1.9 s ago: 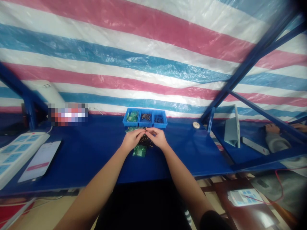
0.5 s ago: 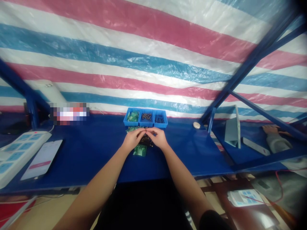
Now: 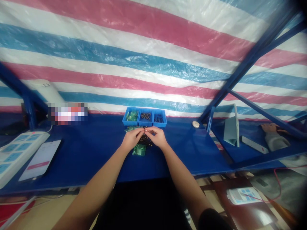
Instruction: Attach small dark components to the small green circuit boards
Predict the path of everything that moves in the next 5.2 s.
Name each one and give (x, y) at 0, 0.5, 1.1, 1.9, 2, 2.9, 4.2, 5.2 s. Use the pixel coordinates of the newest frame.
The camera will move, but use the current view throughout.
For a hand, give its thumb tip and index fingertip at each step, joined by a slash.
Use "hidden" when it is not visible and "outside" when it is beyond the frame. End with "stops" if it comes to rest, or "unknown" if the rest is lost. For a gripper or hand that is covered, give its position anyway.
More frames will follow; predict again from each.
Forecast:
right hand: (146, 133)/(145, 130) (146, 133)/(145, 130) (150, 129)/(148, 127) (151, 129)/(150, 129) (151, 128)/(150, 129) (149, 134)/(149, 133) (147, 132)/(146, 131) (147, 133)/(146, 131)

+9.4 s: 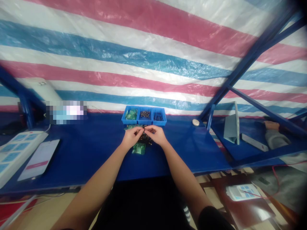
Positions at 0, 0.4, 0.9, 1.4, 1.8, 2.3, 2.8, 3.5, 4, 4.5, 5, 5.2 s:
left hand: (143, 131)/(143, 131) (143, 131)/(143, 131) (143, 132)/(143, 131) (143, 132)/(143, 131) (141, 131)/(142, 130) (137, 130)/(138, 129) (141, 129)/(141, 128) (141, 129)/(141, 129) (139, 128)/(140, 124) (141, 129)/(139, 122) (140, 128)/(140, 122) (141, 128)/(138, 120)
right hand: (146, 132)/(145, 129) (146, 132)/(145, 129) (145, 132)/(145, 129) (146, 131)/(145, 128) (149, 129)/(147, 128) (142, 133)/(139, 128) (148, 128)/(151, 127) (148, 128)/(148, 126) (145, 130)/(145, 129) stops

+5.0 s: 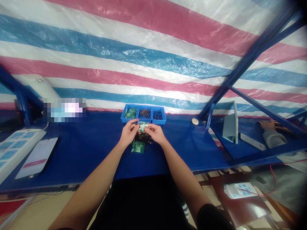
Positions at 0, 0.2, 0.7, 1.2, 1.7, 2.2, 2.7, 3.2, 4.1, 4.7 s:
left hand: (139, 127)/(139, 121) (140, 127)/(137, 119) (139, 127)/(139, 127) (139, 128)/(140, 126) (140, 128)/(140, 126) (140, 128)/(140, 126) (140, 129)/(140, 126) (141, 129)/(140, 126) (142, 129)/(139, 121) (141, 128)/(138, 121)
right hand: (145, 129)/(144, 129) (146, 128)/(145, 127) (148, 126)/(148, 126) (147, 127)/(148, 127) (147, 128)/(148, 126) (147, 127)/(147, 127) stops

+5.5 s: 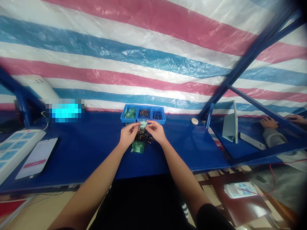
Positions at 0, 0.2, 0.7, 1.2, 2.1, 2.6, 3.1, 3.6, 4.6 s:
right hand: (146, 128)/(147, 122) (146, 128)/(147, 122) (146, 128)/(146, 122) (147, 127)/(148, 119) (149, 124)/(151, 120) (146, 128)/(147, 125) (146, 128)/(146, 127) (145, 129)/(146, 130) (149, 126)/(145, 125)

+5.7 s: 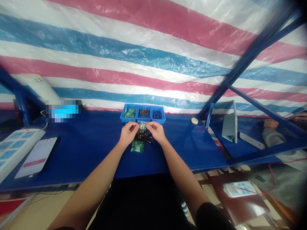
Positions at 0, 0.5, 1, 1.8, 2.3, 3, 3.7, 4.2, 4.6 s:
small green circuit board: (142, 126) (124, 114) hidden hidden hidden hidden hidden hidden hidden
small dark component: hidden hidden hidden hidden hidden hidden (142, 137) (146, 128) (145, 127)
left hand: (138, 127)/(139, 127) (125, 116)/(123, 117) (130, 115)/(132, 112) (142, 132)/(136, 126) (139, 125)/(135, 121) (127, 123)/(125, 124) (124, 121)/(123, 121) unknown
right hand: (147, 126)/(147, 126) (148, 125)/(147, 125) (148, 126)/(146, 126) (149, 130)/(147, 129) (148, 130)/(147, 130) (147, 156)/(146, 152) (143, 139)/(143, 139) (147, 128)/(147, 127) (147, 127)/(148, 127)

